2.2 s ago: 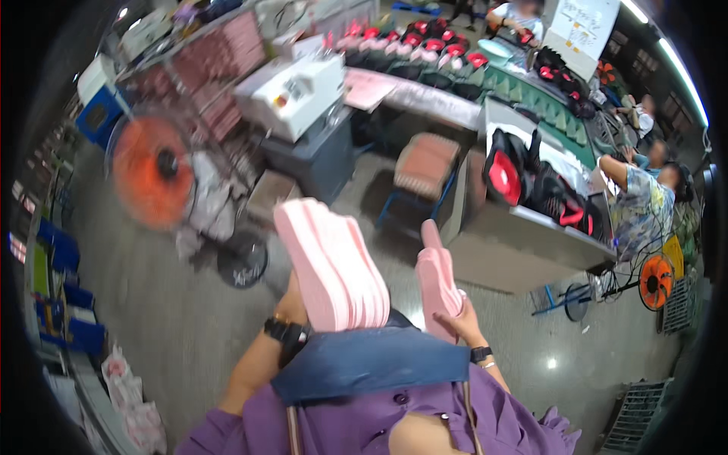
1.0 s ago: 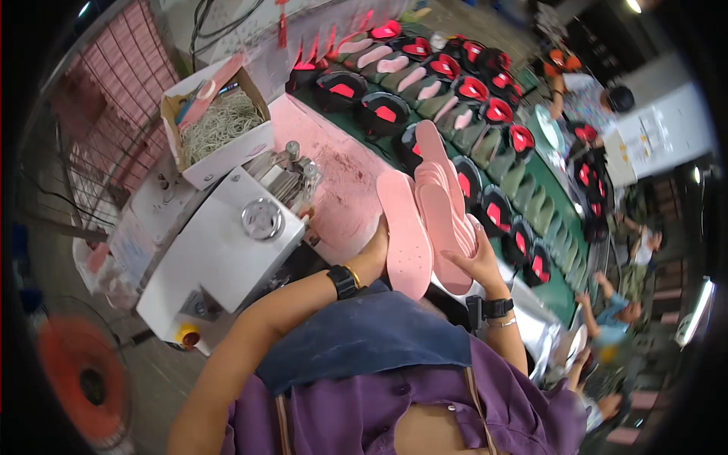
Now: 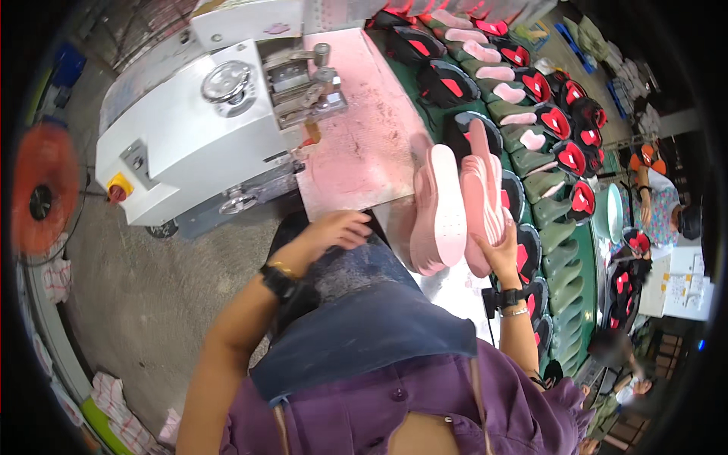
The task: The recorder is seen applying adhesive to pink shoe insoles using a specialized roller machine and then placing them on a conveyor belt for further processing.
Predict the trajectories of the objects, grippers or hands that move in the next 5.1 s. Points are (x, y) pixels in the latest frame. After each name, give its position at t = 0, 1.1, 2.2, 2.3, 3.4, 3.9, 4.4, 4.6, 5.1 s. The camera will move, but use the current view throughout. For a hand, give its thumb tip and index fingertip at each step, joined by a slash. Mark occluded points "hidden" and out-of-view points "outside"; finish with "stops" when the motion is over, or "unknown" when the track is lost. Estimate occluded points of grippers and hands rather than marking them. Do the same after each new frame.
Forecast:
stack of pink insoles: (482, 205) (474, 120) (465, 183) (446, 181) (397, 183) (401, 204) (411, 229) stops
stack of pink insoles: hidden hidden hidden hidden (370, 207) (362, 226) (352, 228) (341, 230) (336, 242)
pink insole: hidden hidden hidden hidden hidden (397, 194) (388, 199) (383, 200) (367, 210)
left hand: (355, 216)/(366, 221) (285, 345)/(287, 330) (191, 361)/(199, 351) (205, 368)/(221, 350) (378, 180)/(372, 174) (377, 205)/(374, 200) (362, 211)/(365, 213) (347, 208)/(358, 216) (342, 215)/(357, 216)
right hand: (475, 238)/(503, 208) (474, 136)/(496, 114) (462, 223)/(498, 179) (446, 224)/(476, 181) (398, 233)/(420, 194) (396, 237)/(412, 219) (387, 216)/(403, 196) (393, 209)/(402, 191) (383, 233)/(379, 217)

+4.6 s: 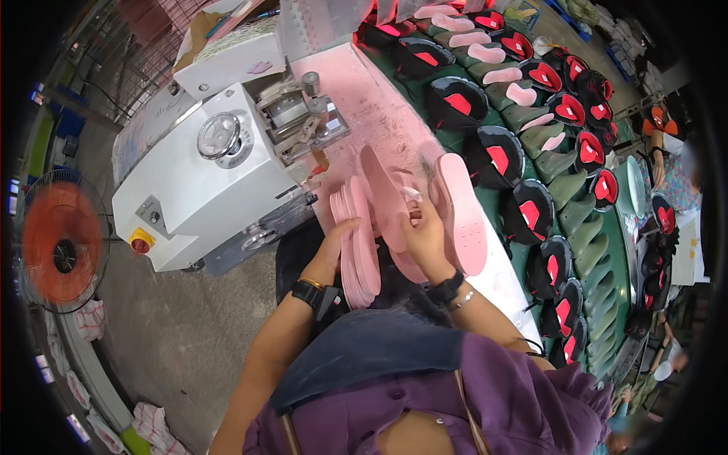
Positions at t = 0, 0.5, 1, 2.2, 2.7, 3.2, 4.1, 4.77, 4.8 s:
stack of pink insoles: (356, 242) (351, 256) (348, 259) (346, 255) (359, 250) (373, 244) (361, 260) (369, 252) (370, 251)
pink insole: (388, 210) (372, 224) (355, 159) (440, 53) (598, 186) (603, 175) stops
pink insole: hidden hidden hidden hidden hidden (392, 226) (378, 93) (399, 65) (404, 65)
left hand: (358, 220)/(371, 225) (352, 229)/(369, 226) (348, 245)/(364, 242) (336, 256)/(348, 253) (347, 249)/(360, 246) (372, 228)/(384, 228) (353, 260)/(366, 260) (355, 253)/(368, 252) (358, 252)/(372, 249)
right hand: (403, 214)/(409, 194) (395, 241)/(389, 225) (374, 172)/(374, 163) (413, 84)/(411, 88) (584, 197)/(584, 196) (404, 237)/(408, 217) (406, 152)/(410, 132) (375, 95)/(377, 101) (384, 90)/(385, 95)

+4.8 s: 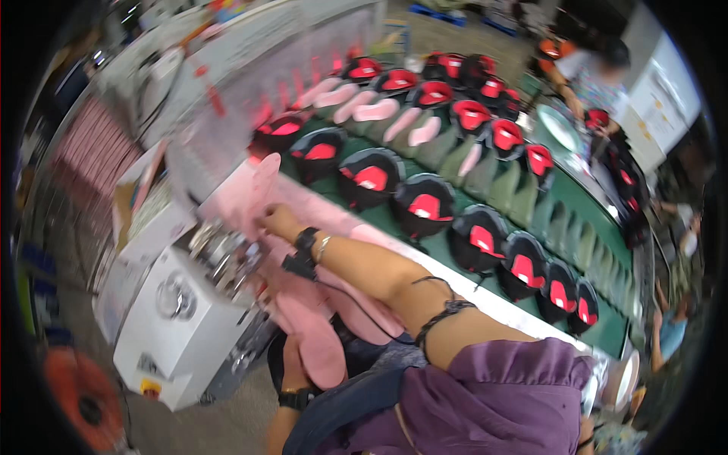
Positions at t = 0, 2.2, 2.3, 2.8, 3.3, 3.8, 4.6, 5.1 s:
stack of pink insoles: (309, 331) (323, 341) (325, 341) (332, 335) (320, 336) (330, 338) (330, 346) (330, 351)
pink insole: (260, 193) (439, 127) stops
pink insole: hidden (257, 221) (257, 221) (271, 186) (496, 170) (484, 157) stops
pink insole: hidden hidden hidden hidden hidden (336, 328) (262, 221) (269, 229)
left hand: (301, 335)/(311, 328) (319, 340)/(327, 335) (319, 341)/(329, 336) (319, 339)/(325, 337) (308, 337)/(320, 329) (317, 340)/(323, 336) (319, 348)/(330, 341) (320, 353)/(330, 346)
right hand: (260, 216)/(264, 217) (313, 247)/(312, 236) (318, 236)/(317, 228) (271, 214)/(275, 217) (477, 187)/(484, 179) (354, 293)/(360, 284) (306, 251)/(307, 238) (281, 243)/(293, 243)

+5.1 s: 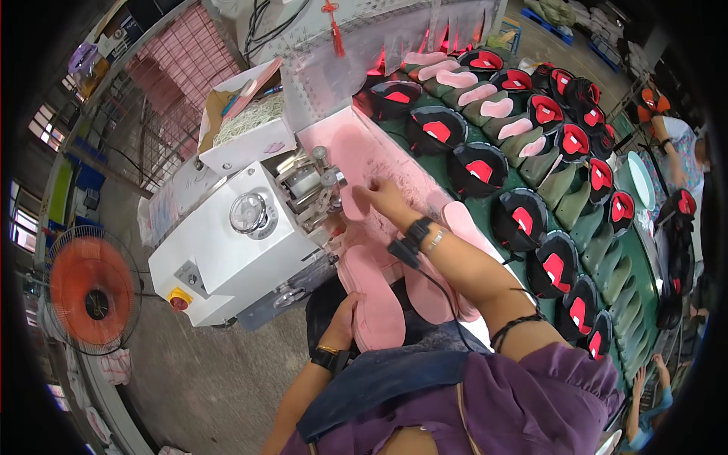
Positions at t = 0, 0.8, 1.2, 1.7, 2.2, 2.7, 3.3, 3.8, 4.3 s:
pink insole: (351, 173) (580, 192) (572, 188) (572, 188) (572, 188) (572, 188) (570, 184) (569, 180) (572, 163)
pink insole: hidden hidden (390, 281) (380, 226) (362, 165) (349, 173) (574, 188) (588, 191) (588, 191)
left hand: (363, 296)/(374, 292) (364, 290)/(376, 283) (367, 288)/(376, 284) (362, 303)/(381, 293) (371, 299)/(389, 295) (374, 305)/(388, 304) (365, 304)/(377, 297) (365, 305)/(377, 296) (373, 306)/(383, 299)
right hand: (359, 188)/(368, 191) (570, 204)/(572, 200) (402, 255)/(411, 256) (384, 216)/(389, 202) (396, 203)/(401, 188) (363, 186)/(374, 192) (551, 201)/(556, 200) (548, 195)/(556, 187) (535, 168)/(538, 159)

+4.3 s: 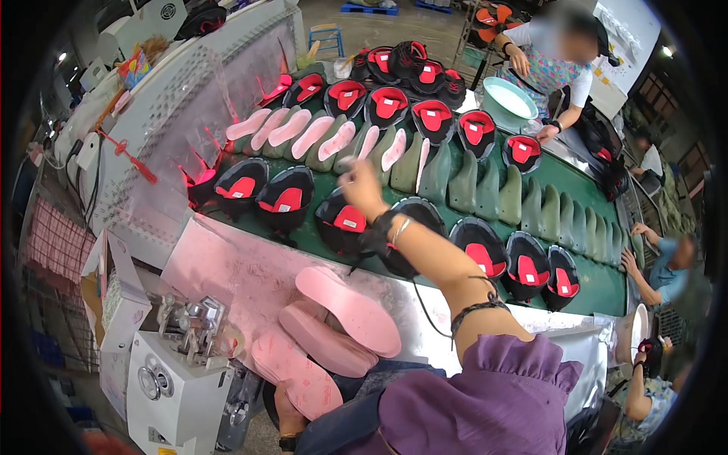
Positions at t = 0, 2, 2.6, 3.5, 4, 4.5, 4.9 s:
stack of pink insoles: (296, 373) (302, 383) (303, 383) (304, 391) (314, 385) (319, 385) (312, 387)
pink insole: hidden (311, 190) (441, 168) stops
pink insole: hidden hidden hidden (252, 317) (261, 321) (243, 236) (451, 178)
left hand: (287, 379)/(296, 368) (304, 391)/(306, 386) (295, 387)/(303, 374) (295, 389)/(312, 375) (303, 382)/(316, 373) (309, 391)/(316, 389) (300, 390)/(311, 379)
right hand: (351, 180)/(350, 170) (317, 221)/(323, 220) (386, 197)/(386, 188) (251, 298)/(255, 290) (266, 292)/(266, 281) (237, 268)/(244, 267) (439, 203)/(443, 196)

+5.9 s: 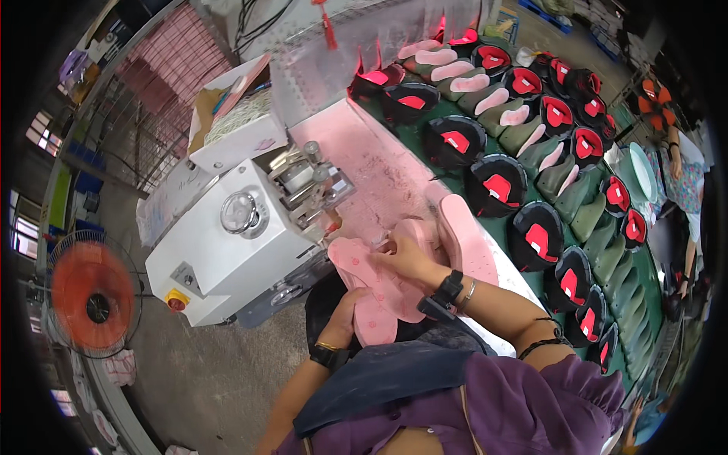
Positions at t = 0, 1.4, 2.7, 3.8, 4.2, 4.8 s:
pink insole: (379, 276) (347, 158) (583, 191) stops
pink insole: hidden hidden (388, 279) (376, 217) (368, 152) (598, 225)
left hand: (367, 289)/(377, 285) (366, 296)/(377, 294) (376, 284)/(386, 281) (375, 303)/(385, 302) (374, 310)/(382, 309) (367, 299)/(380, 297)
right hand: (378, 249)/(382, 245) (353, 166)/(364, 173) (393, 280)/(394, 261) (409, 198)/(416, 189) (366, 169)/(375, 178) (581, 238)/(589, 231)

